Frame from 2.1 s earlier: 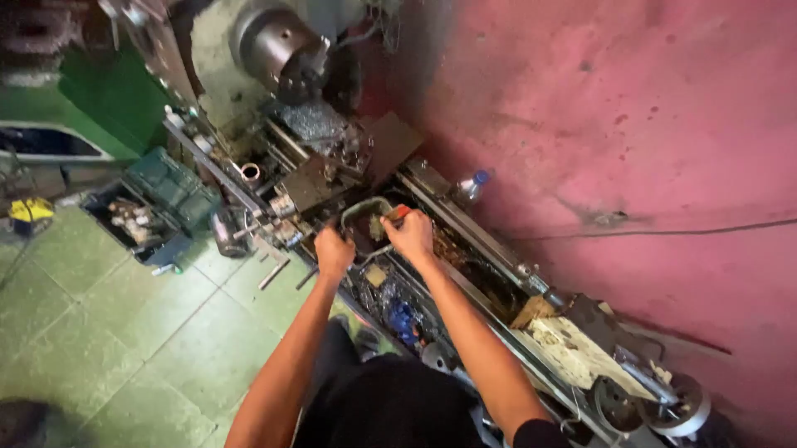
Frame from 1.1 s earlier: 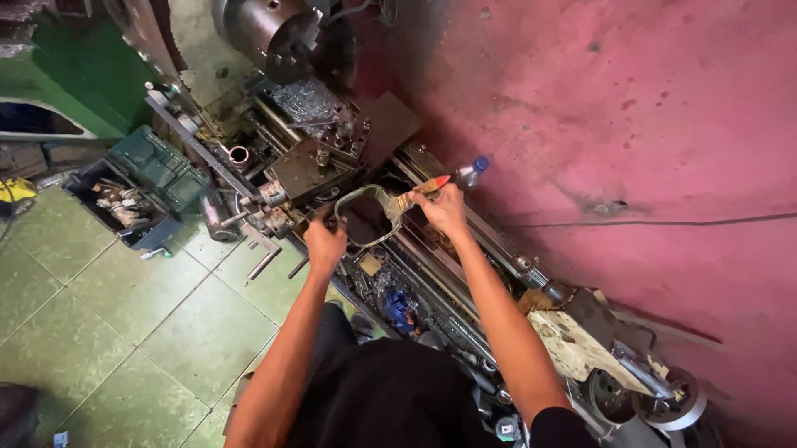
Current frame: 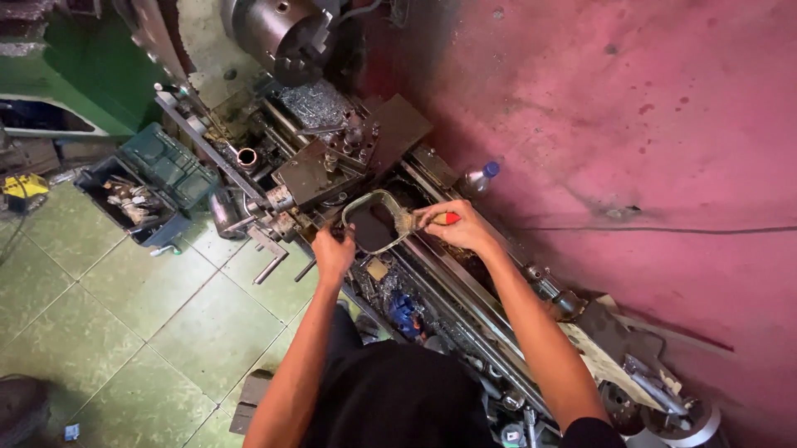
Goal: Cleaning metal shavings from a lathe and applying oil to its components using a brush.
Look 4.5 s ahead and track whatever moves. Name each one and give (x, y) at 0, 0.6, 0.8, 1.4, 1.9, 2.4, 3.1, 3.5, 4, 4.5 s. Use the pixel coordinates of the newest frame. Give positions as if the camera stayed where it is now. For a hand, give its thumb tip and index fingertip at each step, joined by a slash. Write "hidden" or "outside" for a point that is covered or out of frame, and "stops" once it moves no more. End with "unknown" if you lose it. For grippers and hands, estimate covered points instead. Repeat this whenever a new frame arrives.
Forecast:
paintbrush with orange-tipped wooden handle: (430, 220) (445, 208) (430, 208) (453, 193) (453, 187) (428, 161) (414, 152) (414, 149) (412, 155) (416, 165)
left hand: (357, 228)/(347, 227) (354, 230)/(345, 224) (352, 231)/(343, 223) (354, 233)/(343, 226) (345, 238)/(321, 235) (360, 176)/(338, 155) (381, 119)/(364, 125) (374, 131)/(363, 131) (377, 131)/(363, 129) (375, 127)/(360, 125)
right hand: (425, 231)/(419, 227) (436, 220)/(436, 210) (421, 209)/(425, 203) (445, 192)/(446, 189) (437, 184)/(456, 182) (421, 155)/(429, 154) (400, 153)/(407, 150) (403, 146)/(407, 142) (395, 159)/(400, 155) (405, 164)/(411, 158)

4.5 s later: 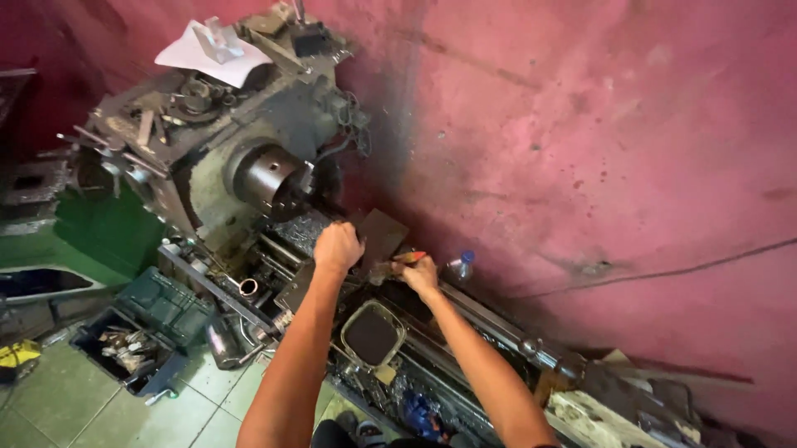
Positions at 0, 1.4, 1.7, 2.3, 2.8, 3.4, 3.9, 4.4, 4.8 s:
paintbrush with orange-tipped wooden handle: (401, 263) (396, 283) (401, 274) (404, 255) (395, 254) (392, 254) (391, 250) (393, 252) (388, 246)
right hand: (391, 264)/(395, 257) (382, 285)/(386, 276) (389, 274)/(391, 264) (395, 255)/(398, 250) (383, 257)/(386, 251) (377, 263)/(381, 256) (377, 255)/(381, 250) (380, 258)/(384, 252) (376, 250)/(380, 245)

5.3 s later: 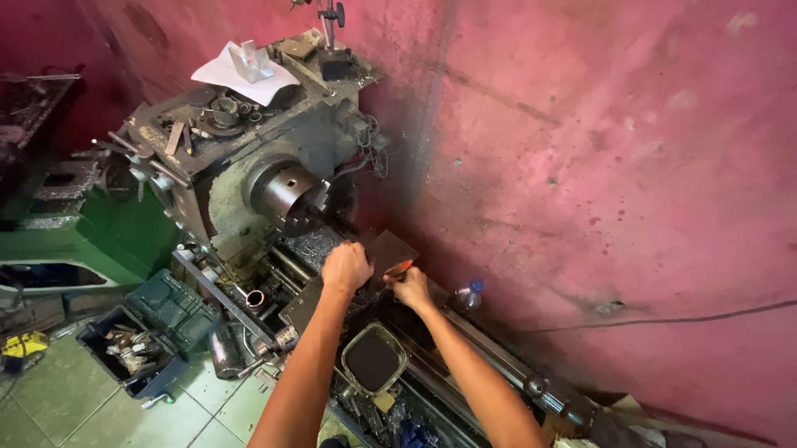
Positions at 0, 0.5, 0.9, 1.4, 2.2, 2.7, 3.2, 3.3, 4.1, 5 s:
paintbrush with orange-tipped wooden handle: (396, 270) (397, 264) (392, 266) (391, 259) (392, 263) (391, 257) (386, 252) (387, 252) (371, 244) (375, 245)
right hand: (382, 277)/(388, 273) (382, 266)/(384, 262) (377, 274)/(381, 269) (380, 265)/(382, 260) (376, 270)/(384, 268) (377, 265)/(383, 261) (372, 263)/(383, 259) (375, 265)/(380, 259) (363, 257)/(370, 254) (363, 255)/(368, 254)

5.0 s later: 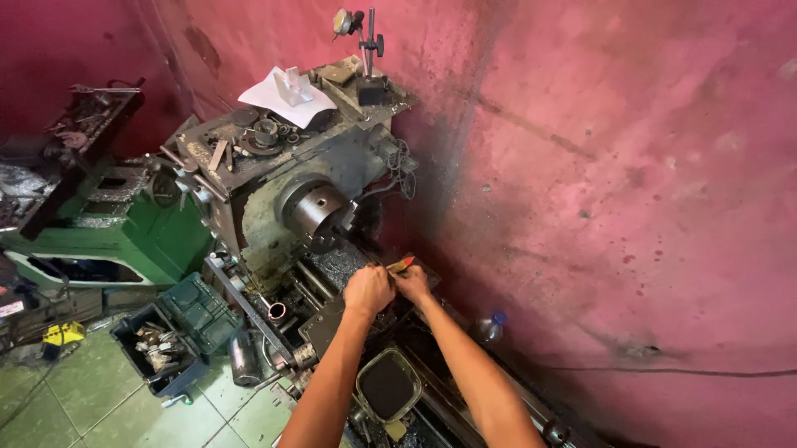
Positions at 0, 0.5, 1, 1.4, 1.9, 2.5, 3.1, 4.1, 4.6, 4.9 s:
paintbrush with orange-tipped wooden handle: (398, 266) (402, 268) (412, 274) (419, 283) (421, 293) (427, 306) (415, 313) (415, 318) (419, 312) (426, 308)
left hand: (387, 283)/(377, 287) (386, 280)/(378, 285) (386, 281)/(381, 288) (388, 283)/(381, 286) (391, 287)/(379, 270) (396, 288)/(381, 282) stops
right hand: (387, 276)/(391, 274) (389, 279)/(396, 272) (401, 281)/(404, 275) (407, 290)/(410, 284) (406, 302)/(411, 293) (413, 310)/(417, 302) (402, 315)/(403, 308) (407, 324)/(408, 315) (414, 314)/(412, 305) (410, 316)/(412, 308)

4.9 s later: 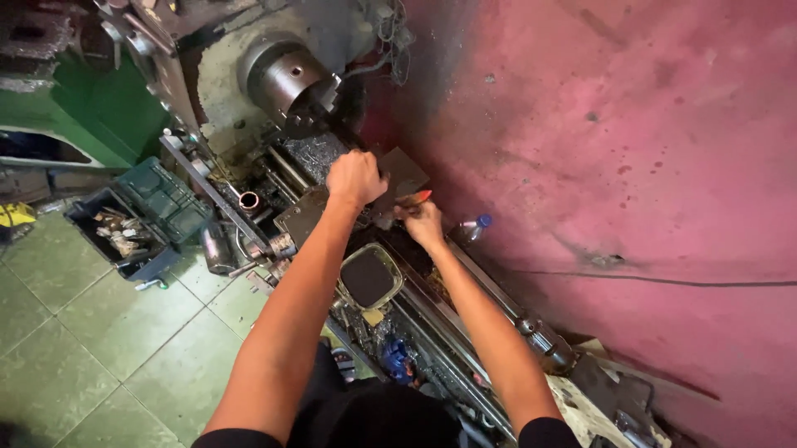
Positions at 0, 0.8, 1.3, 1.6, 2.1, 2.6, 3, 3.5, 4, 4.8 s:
paintbrush with orange-tipped wooden handle: (410, 202) (407, 221) (405, 223) (408, 216) (415, 219) (412, 217) (408, 213) (408, 203) (405, 199) (404, 191)
right hand: (393, 208)/(395, 201) (391, 222)/(392, 212) (389, 225)/(390, 214) (405, 215)/(405, 206) (404, 219)/(408, 210) (400, 216)/(403, 207) (390, 214)/(393, 207) (392, 205)/(394, 203) (388, 208)/(391, 204) (392, 196)/(393, 190)

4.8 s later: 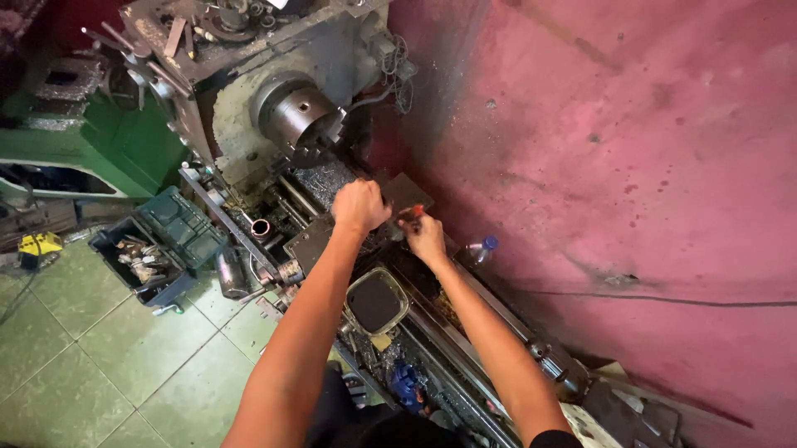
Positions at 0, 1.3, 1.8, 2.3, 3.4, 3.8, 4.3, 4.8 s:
paintbrush with orange-tipped wooden handle: (408, 215) (397, 220) (395, 214) (398, 207) (395, 202) stops
right hand: (396, 220)/(398, 214) (384, 223)/(387, 215) (387, 221)/(388, 210) (388, 210)/(389, 203) (388, 213)/(386, 205) (391, 206)/(388, 196) stops

